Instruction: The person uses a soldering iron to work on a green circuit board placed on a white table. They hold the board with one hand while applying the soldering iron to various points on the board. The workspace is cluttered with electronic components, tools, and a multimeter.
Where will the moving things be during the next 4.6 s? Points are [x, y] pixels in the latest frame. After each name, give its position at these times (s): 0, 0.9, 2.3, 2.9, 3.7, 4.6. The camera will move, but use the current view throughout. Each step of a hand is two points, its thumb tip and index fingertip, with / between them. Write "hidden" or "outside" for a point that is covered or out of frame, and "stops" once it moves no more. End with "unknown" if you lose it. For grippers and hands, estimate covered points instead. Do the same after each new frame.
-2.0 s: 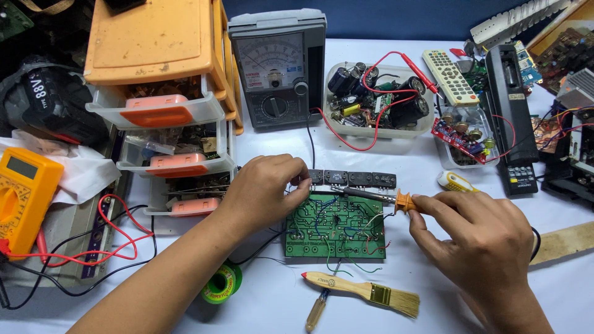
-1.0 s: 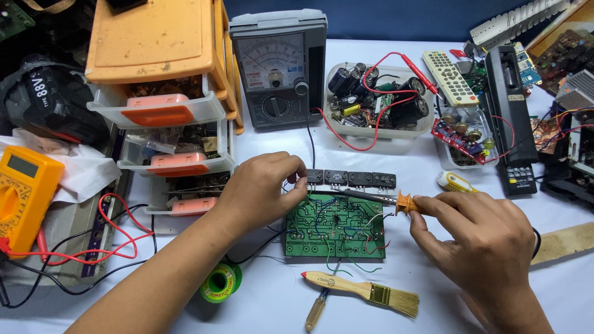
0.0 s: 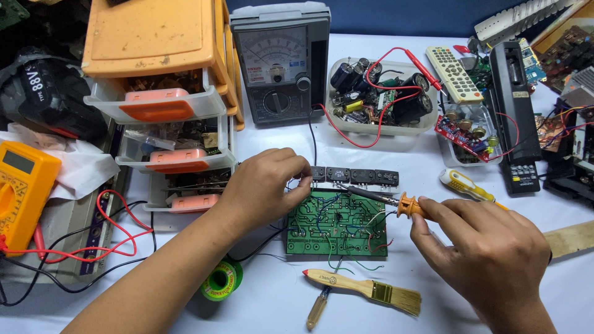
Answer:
soldering iron with orange handle: [408, 206] [403, 209] [406, 185] [405, 186] [405, 194] [403, 197]
right hand: [424, 202]/[426, 208] [421, 206]/[424, 212] [420, 176]/[421, 178] [417, 176]/[419, 185] [420, 188]/[426, 198] [421, 189]/[424, 202]

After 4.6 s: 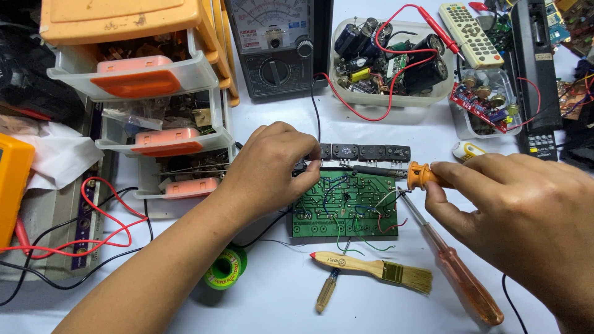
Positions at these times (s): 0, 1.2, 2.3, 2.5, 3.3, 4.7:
soldering iron with orange handle: [419, 175] [419, 183] [418, 194] [420, 196] [419, 198] [424, 199]
right hand: [440, 166]/[443, 181] [434, 181]/[441, 186] [433, 190]/[436, 193] [433, 194]/[439, 197] [437, 197]/[437, 197] [439, 199]/[441, 200]

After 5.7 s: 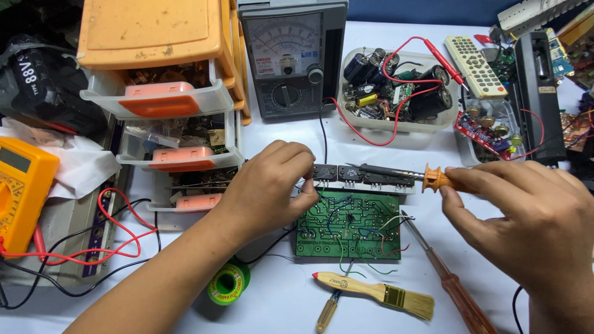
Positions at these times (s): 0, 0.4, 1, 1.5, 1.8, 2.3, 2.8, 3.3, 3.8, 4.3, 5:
soldering iron with orange handle: [433, 179] [412, 189] stops
right hand: [451, 178]/[453, 175] [420, 188]/[430, 191] [415, 185]/[425, 189] stops

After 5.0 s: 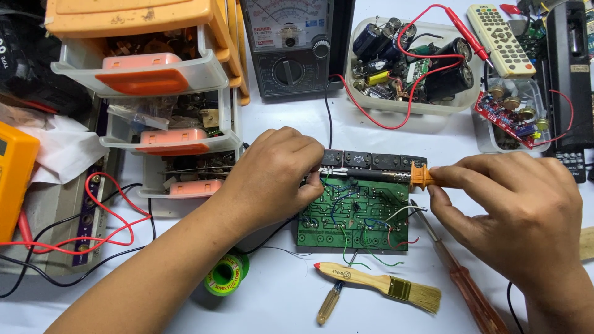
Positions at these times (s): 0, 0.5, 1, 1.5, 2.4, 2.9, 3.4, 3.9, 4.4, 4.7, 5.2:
left hand: [309, 175]/[303, 171] [310, 175]/[304, 172] [309, 175]/[303, 171] [308, 175]/[304, 171] [307, 175]/[301, 172] [308, 174]/[303, 172] [307, 174]/[303, 172] [310, 174]/[304, 174] [301, 172]/[292, 171] [293, 180]/[292, 178] [324, 183]/[304, 190]

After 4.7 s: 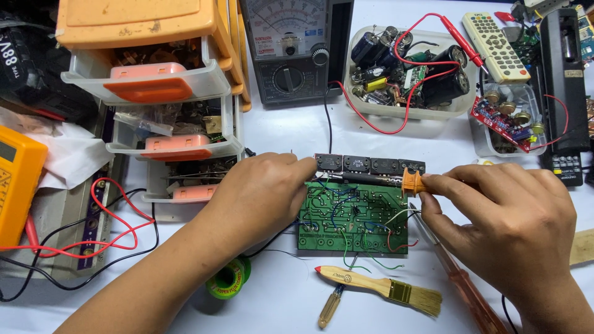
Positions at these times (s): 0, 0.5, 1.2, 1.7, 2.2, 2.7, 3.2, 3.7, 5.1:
left hand: [294, 184]/[292, 182] [324, 188]/[305, 195] [321, 184]/[307, 196] [320, 185]/[307, 194] [317, 185]/[305, 195] [315, 190]/[301, 198] [317, 191]/[299, 202] [317, 192]/[298, 203] [305, 181]/[290, 191]

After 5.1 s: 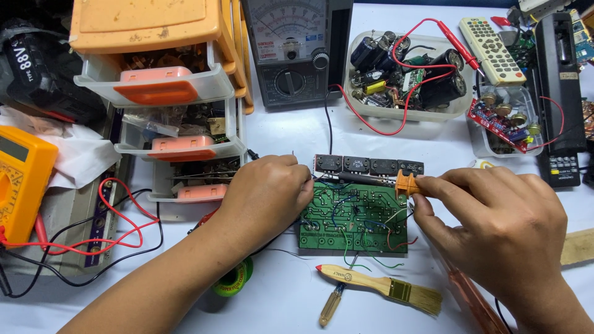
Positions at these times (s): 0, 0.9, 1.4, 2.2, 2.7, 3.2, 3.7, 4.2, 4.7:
left hand: [306, 181]/[291, 191] [306, 180]/[293, 184] [305, 179]/[294, 184] [305, 182]/[294, 184] [302, 182]/[290, 183] [299, 179]/[286, 184] [301, 182]/[287, 184] [308, 180]/[289, 184] [295, 174]/[303, 169]

